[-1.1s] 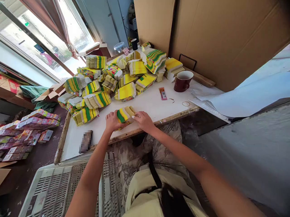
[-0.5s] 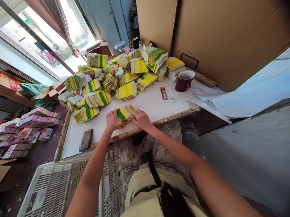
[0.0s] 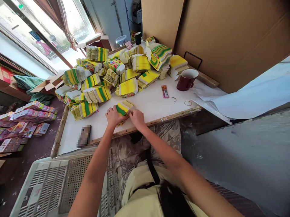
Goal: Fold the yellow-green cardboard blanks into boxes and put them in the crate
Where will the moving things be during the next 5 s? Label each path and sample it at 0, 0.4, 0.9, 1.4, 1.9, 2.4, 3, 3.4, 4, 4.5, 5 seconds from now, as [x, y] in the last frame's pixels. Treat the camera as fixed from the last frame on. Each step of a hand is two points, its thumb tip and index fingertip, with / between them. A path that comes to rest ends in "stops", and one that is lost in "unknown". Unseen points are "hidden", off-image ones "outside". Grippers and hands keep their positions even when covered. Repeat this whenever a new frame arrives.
right hand: [130, 113]/[131, 114] [130, 117]/[132, 113] [135, 117]/[133, 116] [139, 122]/[139, 123] [137, 114]/[134, 115] [135, 115]/[135, 115] [130, 112]/[132, 112] unknown

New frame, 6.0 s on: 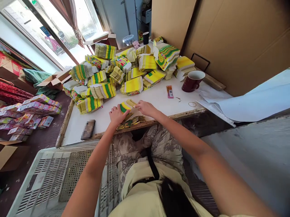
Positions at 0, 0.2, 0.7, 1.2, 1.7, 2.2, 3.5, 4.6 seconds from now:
right hand: [138, 109]/[134, 108] [138, 109]/[136, 109] [133, 108]/[134, 109] [129, 113]/[130, 112] [140, 120]/[140, 120] [137, 109]/[135, 110] [122, 119]/[124, 119] [137, 109]/[134, 108]

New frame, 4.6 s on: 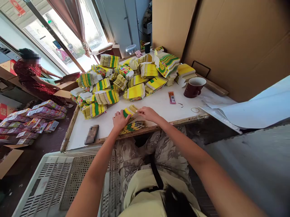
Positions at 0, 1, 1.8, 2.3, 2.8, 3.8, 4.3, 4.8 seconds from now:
right hand: [139, 115]/[137, 114] [128, 118]/[129, 118] [141, 112]/[136, 111] [138, 112]/[136, 112] [128, 115]/[129, 114] [137, 112]/[136, 112] [135, 112]/[134, 109] [128, 116]/[129, 116]

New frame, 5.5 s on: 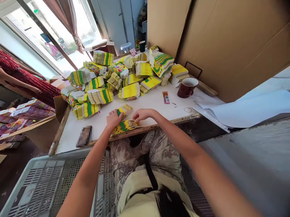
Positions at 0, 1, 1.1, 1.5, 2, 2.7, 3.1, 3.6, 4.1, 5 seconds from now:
right hand: [136, 120]/[134, 120] [128, 110]/[128, 109] [127, 109]/[128, 111] [121, 116]/[123, 116] [122, 115]/[126, 114] [131, 116]/[132, 116] [132, 118]/[135, 120] [132, 110]/[130, 107] [130, 109]/[128, 109] unknown

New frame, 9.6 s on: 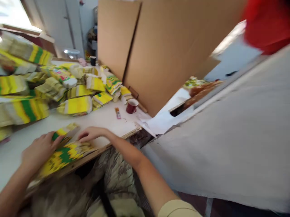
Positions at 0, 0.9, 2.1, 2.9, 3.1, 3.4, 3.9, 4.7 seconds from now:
right hand: [82, 143]/[81, 143] [77, 132]/[77, 135] [67, 137]/[70, 140] [78, 132]/[75, 133] [77, 132]/[76, 134] [74, 132]/[74, 130] [65, 139]/[68, 142] [79, 131]/[75, 130]

